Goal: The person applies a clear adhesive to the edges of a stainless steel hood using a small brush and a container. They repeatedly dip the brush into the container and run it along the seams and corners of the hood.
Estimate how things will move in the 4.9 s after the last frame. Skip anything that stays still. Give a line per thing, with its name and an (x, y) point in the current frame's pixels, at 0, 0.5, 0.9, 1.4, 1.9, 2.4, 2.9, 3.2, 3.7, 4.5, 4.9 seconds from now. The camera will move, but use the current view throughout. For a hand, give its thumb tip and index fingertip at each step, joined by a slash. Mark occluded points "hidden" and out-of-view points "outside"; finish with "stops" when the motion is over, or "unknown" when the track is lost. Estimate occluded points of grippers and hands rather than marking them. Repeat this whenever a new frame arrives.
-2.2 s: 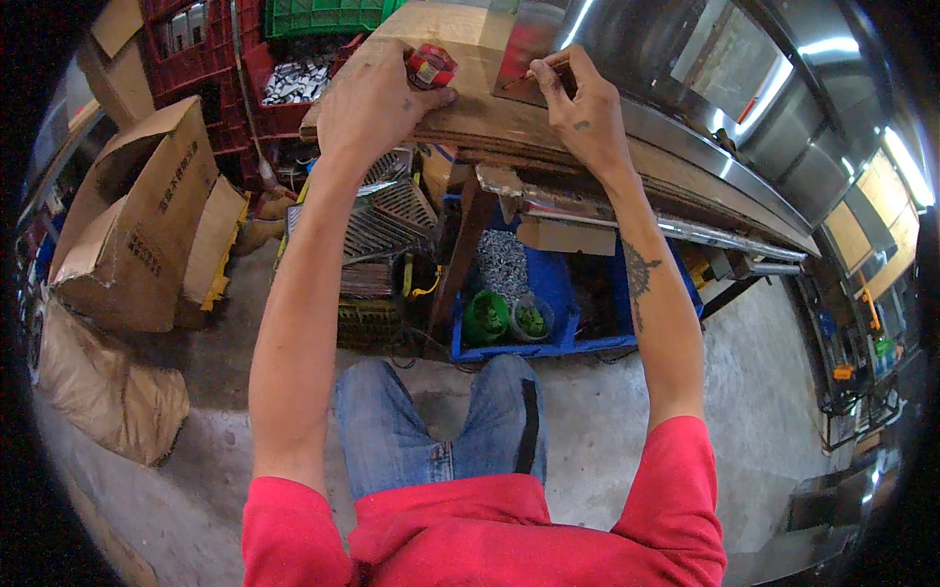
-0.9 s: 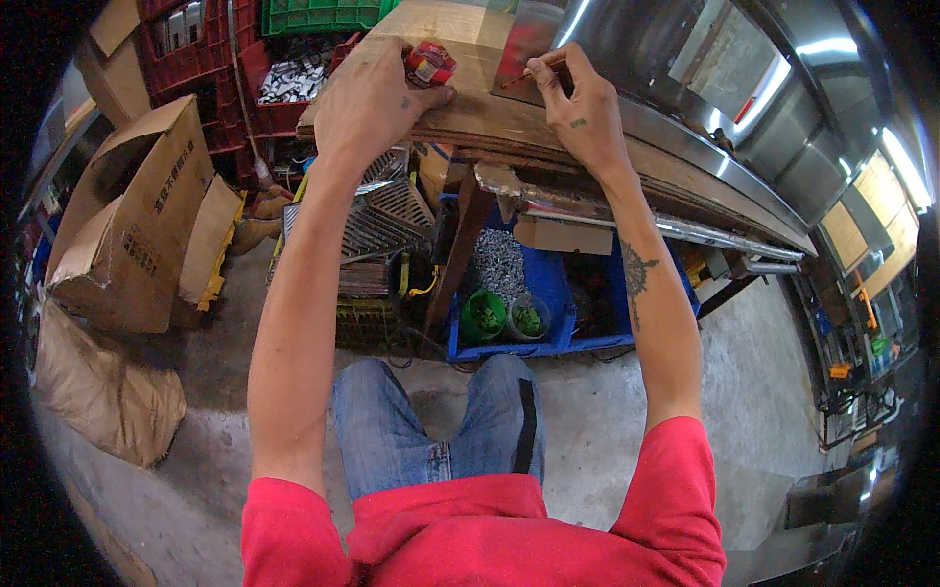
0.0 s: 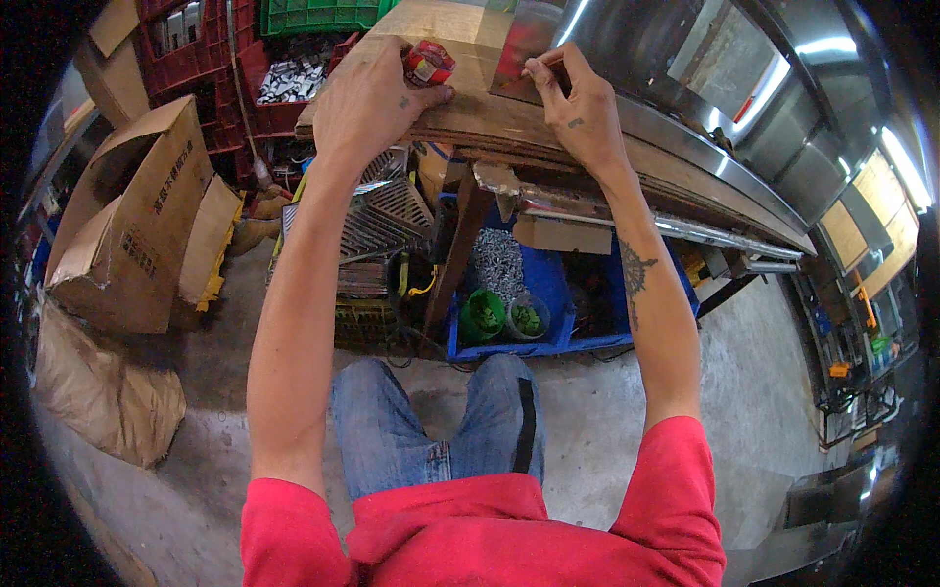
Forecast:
small red faceted adhesive cup: (429, 63) (429, 65) (428, 67) (434, 62) (432, 61) (431, 64) (400, 65) (398, 65) (403, 65) (418, 64) (407, 57)
thin orange brush: (532, 69) (502, 52) (480, 46) (519, 71) (514, 72) (526, 66) (532, 56) (540, 56) (542, 57) (552, 63) (554, 68)
left hand: (443, 88)/(400, 62) (437, 89)/(407, 54) (418, 87)/(403, 54) (435, 88)/(403, 52) (438, 87)/(404, 45) (428, 88)/(404, 49) (409, 90)/(385, 50) (409, 88)/(383, 49) (413, 88)/(383, 49) (428, 90)/(400, 44) (410, 85)/(383, 47)
right hand: (531, 62)/(539, 66) (512, 44)/(517, 45) (484, 41)/(499, 37) (519, 60)/(531, 63) (512, 62)/(524, 67) (527, 59)/(539, 64) (523, 50)/(537, 57) (530, 50)/(543, 58) (529, 52)/(541, 60) (566, 50)/(570, 60) (567, 43)/(569, 58)

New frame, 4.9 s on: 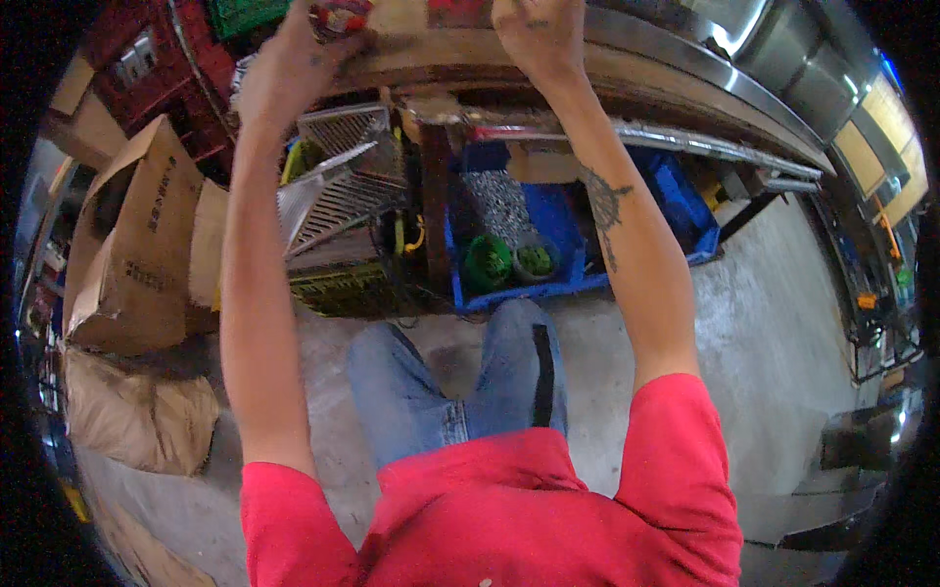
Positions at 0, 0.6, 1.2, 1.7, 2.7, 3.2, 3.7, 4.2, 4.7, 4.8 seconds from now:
small red faceted adhesive cup: (341, 15) (341, 38) (315, 91) (415, 474) hidden hidden (866, 108) (861, 115) (862, 107) (861, 107)
thin orange brush: outside outside (568, 77) hidden hidden hidden hidden hidden hidden hidden
left hand: (350, 40)/(315, 12) (354, 54)/(325, 21) (348, 93)/(301, 67) (627, 550)/(381, 339) unknown
right hand: outside outside (592, 71)/(594, 91) unknown

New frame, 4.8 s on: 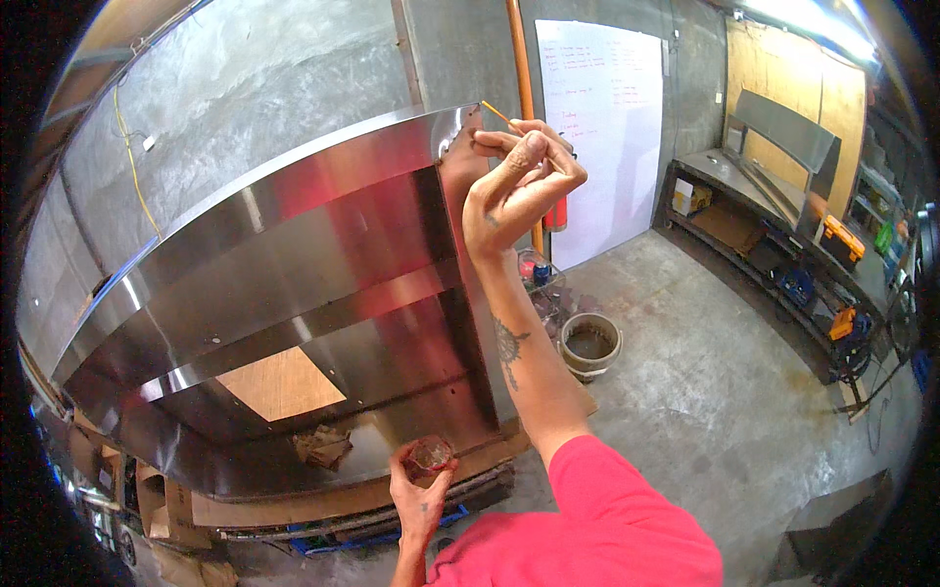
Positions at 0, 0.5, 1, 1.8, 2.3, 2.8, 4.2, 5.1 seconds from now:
small red faceted adhesive cup: (429, 456) (431, 462) (433, 460) (422, 431) (426, 436) (424, 437) (421, 446) (417, 413)
thin orange brush: (513, 126) (512, 123) (517, 123) (436, 425) (434, 429) (483, 256) (501, 147) (430, 404)
left hand: (454, 465)/(414, 445) (455, 469)/(417, 451) (456, 467)/(418, 448) (440, 445)/(398, 417) (441, 451)/(405, 421) (446, 447)/(406, 426) (443, 457)/(404, 435) (432, 428)/(393, 398)
right hand: (526, 136)/(537, 137) (527, 134)/(538, 135) (529, 139)/(545, 138) (447, 432)/(452, 423) (439, 434)/(440, 429) (513, 277)/(529, 271) (506, 159)/(523, 157) (440, 412)/(442, 403)

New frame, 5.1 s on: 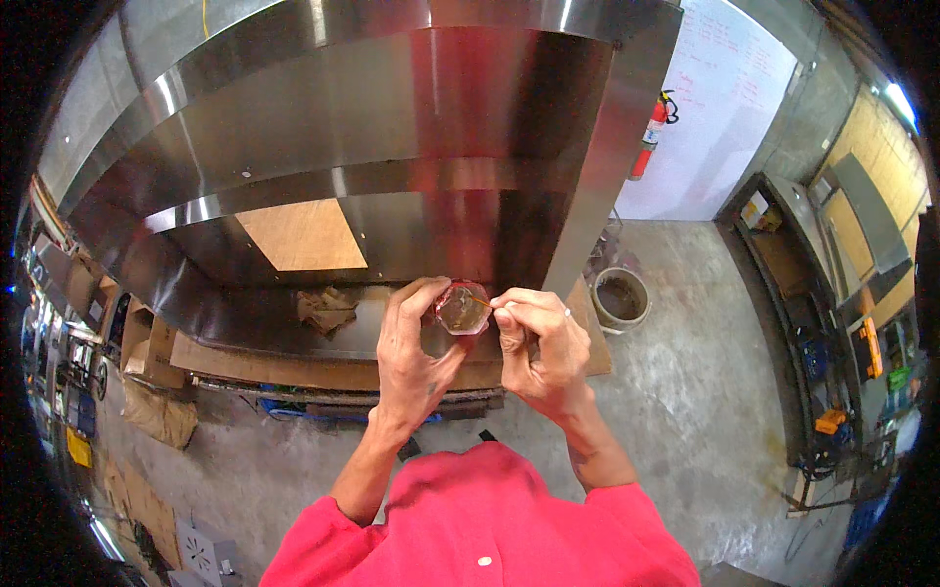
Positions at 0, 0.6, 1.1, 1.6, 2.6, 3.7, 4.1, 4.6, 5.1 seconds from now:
small red faceted adhesive cup: (463, 308) (461, 313) (454, 325) (454, 327) (457, 297) (443, 312) (436, 318) (436, 316) (436, 309)
thin orange brush: (491, 305) (529, 283) (697, 63) (689, 62) (543, 274) (691, 81) (682, 66) (673, 65) (677, 96)
left hand: (470, 330)/(443, 283) (475, 332)/(441, 291) (475, 346)/(440, 304) (474, 346)/(439, 307) (471, 317)/(437, 272) (464, 330)/(430, 288) (457, 336)/(422, 297) stops
right hand: (496, 318)/(507, 309) (543, 294)/(562, 288) (696, 79)/(719, 92) (694, 77)/(711, 87) (563, 286)/(585, 281) (698, 104)/(717, 116) (682, 79)/(706, 91) (671, 76)/(695, 89) (681, 125)/(709, 140)

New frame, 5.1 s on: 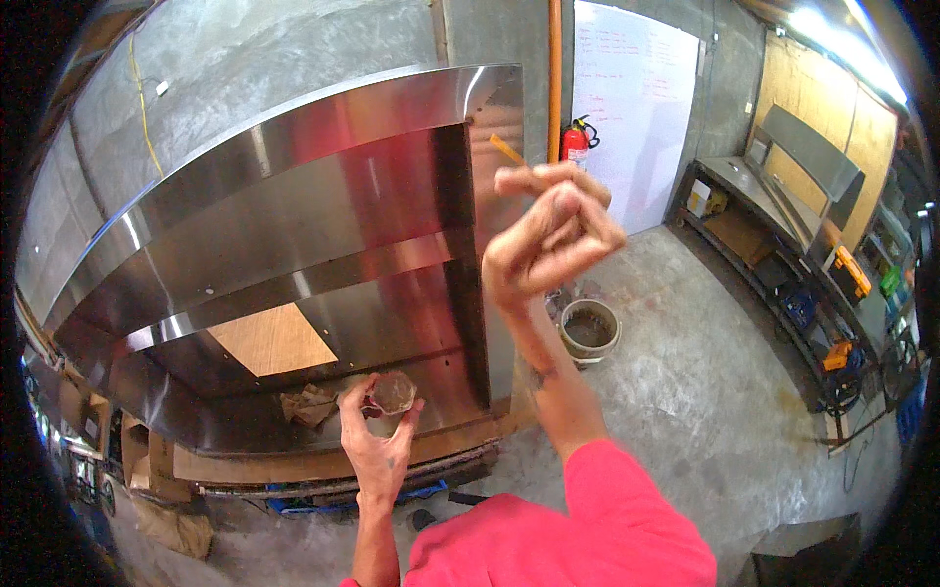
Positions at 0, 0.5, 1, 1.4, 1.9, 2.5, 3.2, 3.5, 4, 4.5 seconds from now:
thin orange brush: (521, 161) (416, 381) (428, 376) (533, 147) (520, 141) (521, 140) (411, 371) (409, 381) (493, 209) (509, 149)
left hand: (414, 407)/(373, 380) (409, 399)/(371, 366) (411, 401)/(371, 373) (417, 407)/(375, 380) (418, 408)/(376, 383) (420, 406)/(378, 378) (406, 393)/(366, 360) (405, 399)/(370, 366) (414, 400)/(369, 372) (416, 408)/(374, 383)
right hand: (532, 186)/(560, 190) (425, 392)/(433, 380) (436, 384)/(446, 374) (548, 167)/(566, 170) (531, 144)/(545, 152) (532, 144)/(545, 152) (422, 378)/(428, 367) (414, 384)/(415, 376) (512, 233)/(532, 232) (516, 161)/(539, 162)

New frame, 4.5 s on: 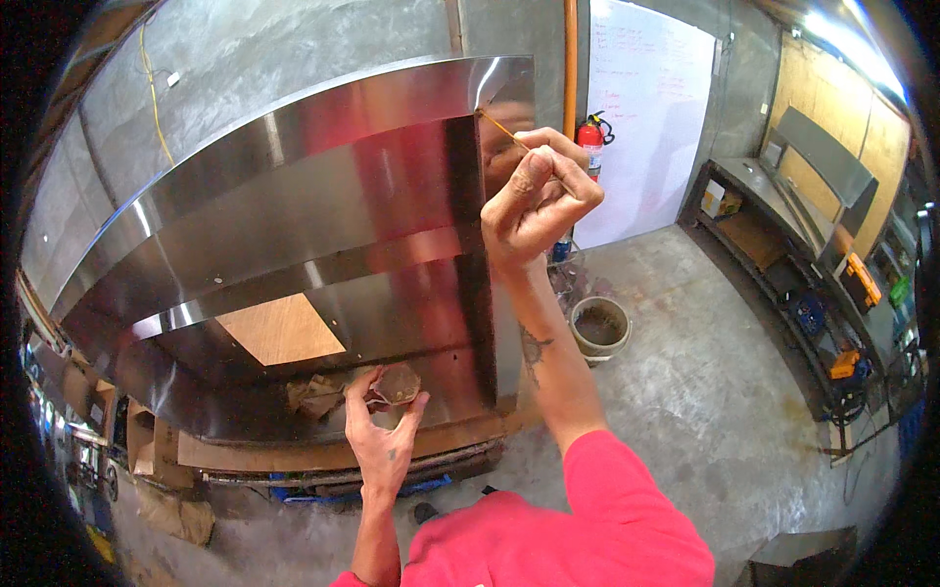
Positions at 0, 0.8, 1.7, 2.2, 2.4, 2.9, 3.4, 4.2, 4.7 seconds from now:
small red faceted adhesive cup: (397, 384) (402, 384) (404, 383) (406, 383) (408, 382) (412, 384) (411, 383) (412, 385) (406, 359)
thin orange brush: (519, 141) (516, 142) (518, 142) (515, 141) (514, 142) (515, 141) (517, 141) (517, 143) (478, 278)
left hand: (420, 400)/(379, 373) (424, 398)/(383, 372) (426, 398)/(385, 370) (429, 396)/(388, 369) (431, 395)/(389, 368) (434, 395)/(393, 368) (435, 396)/(393, 369) (436, 398)/(394, 371) (425, 375)/(383, 342)
right hand: (525, 153)/(548, 154) (520, 153)/(547, 152) (528, 153)/(547, 161) (527, 151)/(545, 161) (526, 153)/(545, 161) (526, 153)/(545, 160) (523, 154)/(550, 150) (524, 153)/(551, 152) (513, 292)/(525, 290)

